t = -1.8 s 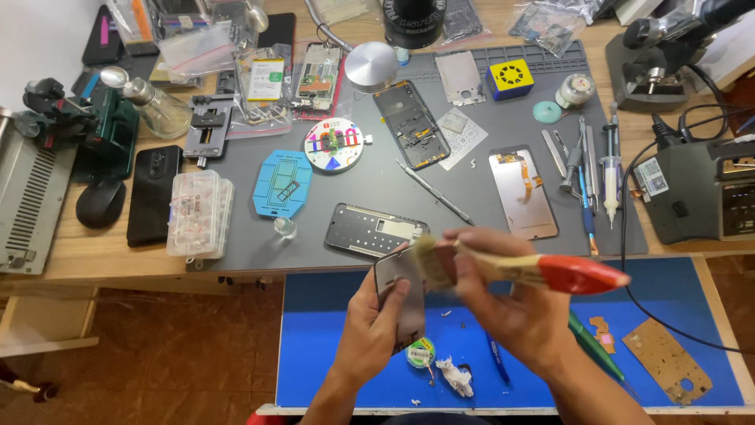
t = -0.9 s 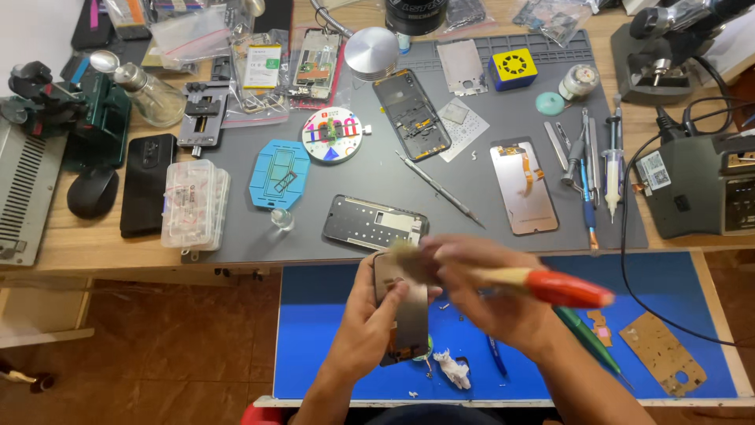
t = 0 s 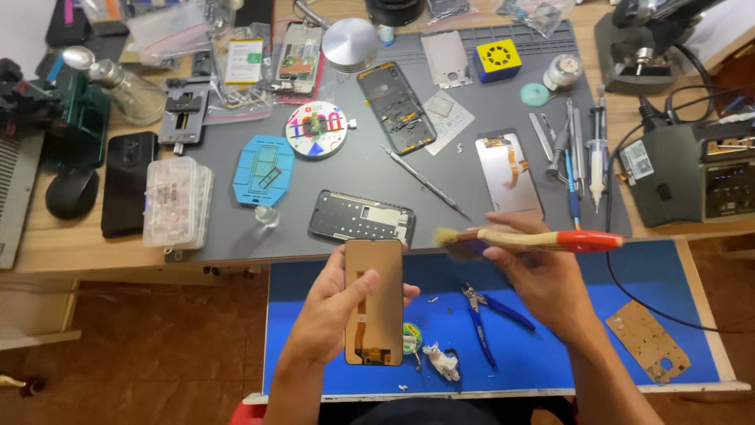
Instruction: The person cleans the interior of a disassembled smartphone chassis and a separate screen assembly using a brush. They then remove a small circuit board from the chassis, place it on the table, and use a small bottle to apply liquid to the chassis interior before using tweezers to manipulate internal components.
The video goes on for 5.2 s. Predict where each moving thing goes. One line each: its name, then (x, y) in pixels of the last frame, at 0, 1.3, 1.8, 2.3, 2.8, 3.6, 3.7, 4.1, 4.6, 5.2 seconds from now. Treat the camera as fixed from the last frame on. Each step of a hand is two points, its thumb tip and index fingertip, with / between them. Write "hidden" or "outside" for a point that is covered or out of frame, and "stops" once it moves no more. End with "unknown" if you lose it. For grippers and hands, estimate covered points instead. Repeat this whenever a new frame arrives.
wooden paintbrush with red-tipped handle: (525, 241) (553, 217) (549, 215) (508, 258) (489, 239) (477, 281) (471, 299) (481, 305) (483, 314) (485, 312)
phone screen assembly with copper-coloured back: (374, 301) (371, 269) (335, 279) (366, 283) (287, 258) (296, 238) (298, 237) (307, 238) (318, 240) (323, 244)
left hand: (375, 270)/(381, 247) (360, 284)/(368, 265) (386, 285)/(382, 287) (370, 267)/(383, 246) (272, 223)/(305, 189) (260, 211)/(330, 164) (273, 209)/(304, 174) (270, 196)/(316, 175) (282, 201)/(327, 183) (283, 203)/(329, 191)
right hand: (490, 249)/(485, 229) (518, 220)/(520, 198) (514, 218)/(526, 194) (469, 263)/(472, 227) (460, 234)/(466, 206) (472, 285)/(465, 268) (464, 309)/(466, 305) (474, 323)/(485, 314) (481, 333)/(489, 326) (487, 334)/(498, 320)

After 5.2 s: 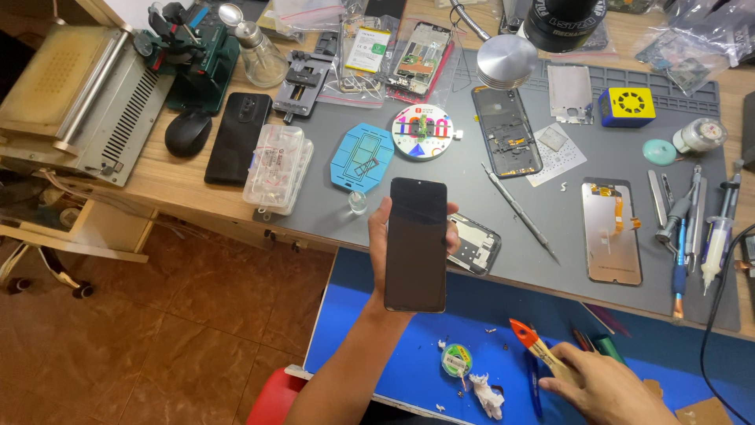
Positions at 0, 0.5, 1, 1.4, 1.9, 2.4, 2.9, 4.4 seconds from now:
wooden paintbrush with red-tipped handle: (551, 360) (573, 364) (573, 364) (573, 364) (573, 364) (573, 364) (573, 364) (670, 285)
phone screen assembly with copper-coloured back: (416, 246) (456, 296) (458, 298) (458, 300) (426, 261) (436, 249) (482, 250) (457, 238)
left hand: (389, 196)/(437, 196) (432, 249)/(484, 231) (441, 267)/(477, 237) (447, 272)/(483, 241) (397, 218)/(451, 200) (405, 206)/(452, 183) (451, 246)/(431, 192) (473, 272)/(478, 220)
right hand: (539, 381)/(551, 370) (502, 258)/(504, 251) (479, 245)/(478, 238) (479, 246)/(480, 241) (499, 279)/(500, 271) (512, 371)/(522, 318) (513, 298)/(490, 262) (608, 269)/(641, 263)

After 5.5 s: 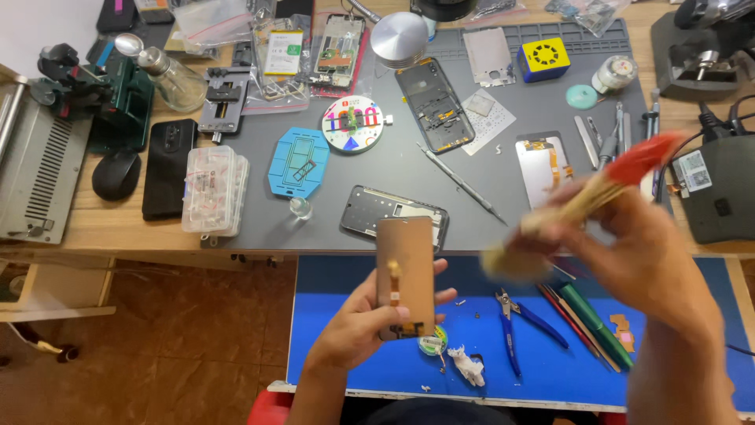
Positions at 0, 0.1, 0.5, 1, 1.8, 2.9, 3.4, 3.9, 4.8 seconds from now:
wooden paintbrush with red-tipped handle: (578, 207) (528, 299) (524, 348) stops
phone screen assembly with copper-coloured back: (405, 277) (375, 269) (399, 269) (408, 202) (437, 240) (415, 226) (404, 236) (401, 238) (386, 249)
black phone chassis with metal plate: (393, 213) (393, 213) (393, 213) (393, 213) (374, 261) (386, 236) (397, 242) (394, 241) (385, 252)
left hand: (411, 313)/(424, 253) (387, 300)/(385, 237) (404, 293)/(409, 240) (379, 289)/(362, 251) (363, 282)/(352, 231) (390, 257)/(381, 214) (409, 267)/(391, 216) (410, 275)/(400, 223) (362, 261)/(407, 229)
right hand: (548, 233)/(553, 198) (522, 317)/(516, 305) (449, 300)/(430, 286) (427, 201)/(439, 219) (452, 244)/(427, 233) (441, 269)/(428, 235) (428, 279)/(420, 240) (419, 298)/(414, 248) (412, 288)/(394, 269)

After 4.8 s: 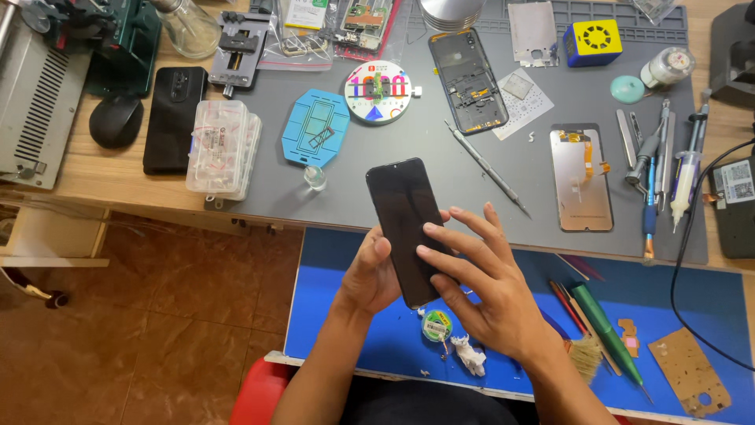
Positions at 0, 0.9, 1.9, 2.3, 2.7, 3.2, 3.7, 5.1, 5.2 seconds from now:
black phone chassis with metal plate: (409, 234) (438, 218) (360, 245) (363, 245) (369, 245) (368, 245) (421, 260) (445, 261) (445, 262)
small green circuit board: (367, 14) (367, 14) (367, 14) (367, 14) (363, 2) (413, 83) (437, 207) (450, 218) (449, 219)
left hand: (386, 242)/(434, 212) (393, 216)/(430, 198) (327, 237)/(371, 214) (331, 238)/(378, 218) (339, 237)/(384, 217) (335, 236)/(385, 215) (394, 246)/(436, 231) (421, 248)/(450, 220) (422, 246)/(449, 221)
right hand: (437, 275)/(420, 254) (472, 244)/(452, 222) (399, 62)/(397, 55) (376, 24)/(390, 15) (383, 12)/(383, 13) (445, 82)/(444, 84) (475, 205)/(473, 198) (482, 212)/(477, 209) (481, 212)/(478, 210)

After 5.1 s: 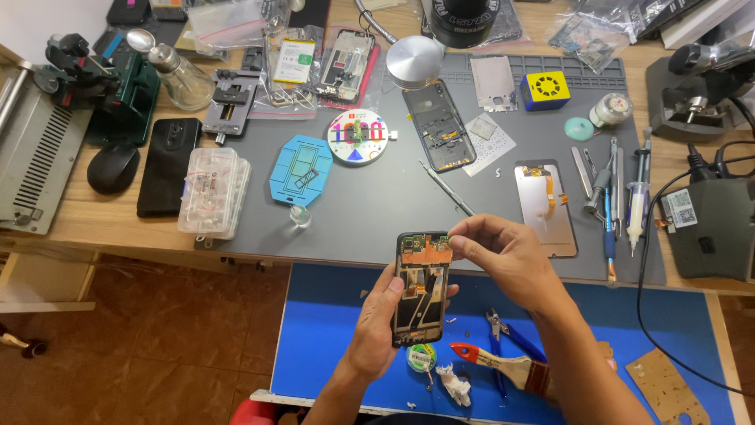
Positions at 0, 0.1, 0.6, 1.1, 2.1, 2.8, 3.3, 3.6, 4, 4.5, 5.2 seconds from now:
black phone chassis with metal plate: (421, 289) (422, 290) (419, 290) (421, 295) (367, 276) (363, 256) (370, 226) (382, 239) (374, 242) (373, 247) (375, 253)
small green circuit board: (426, 249) (426, 250) (422, 250) (420, 252) (406, 204) (403, 221) stops
left hand: (399, 277)/(426, 251) (399, 276)/(425, 252) (398, 263)/(421, 251) (398, 263)/(422, 253) (336, 254)/(363, 240) (324, 241)/(351, 222) (330, 232)/(331, 196) (340, 243)/(348, 212) (331, 251)/(333, 217) (326, 257)/(331, 226) (328, 262)/(333, 231)
right hand: (454, 242)/(450, 239) (454, 242)/(451, 241) (448, 245)/(447, 243) (448, 244)/(446, 247) (424, 218)/(424, 215) (420, 235)/(414, 221) (407, 283)/(396, 259) (403, 295)/(394, 278) (399, 297)/(391, 295) (399, 302)/(393, 300) (392, 305)/(393, 294)

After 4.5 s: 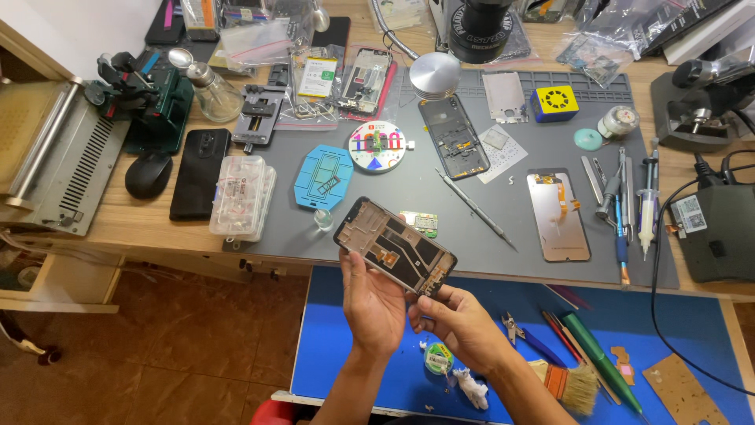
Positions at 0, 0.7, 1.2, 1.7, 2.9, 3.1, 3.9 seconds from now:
black phone chassis with metal plate: (395, 248) (397, 254) (398, 258) (397, 257) (388, 260) (379, 264) (377, 291)
left hand: (352, 256)/(356, 227) (354, 259)/(358, 231) (354, 261)/(362, 232) (353, 265)/(362, 237) (347, 266)/(362, 244) (337, 272)/(340, 237) (339, 281)/(354, 254)
right hand: (420, 301)/(413, 300) (412, 305)/(413, 295) (417, 303)/(431, 314) (415, 304)/(426, 317) (442, 295)/(402, 306) (433, 297)/(400, 315) (436, 291)/(418, 287)

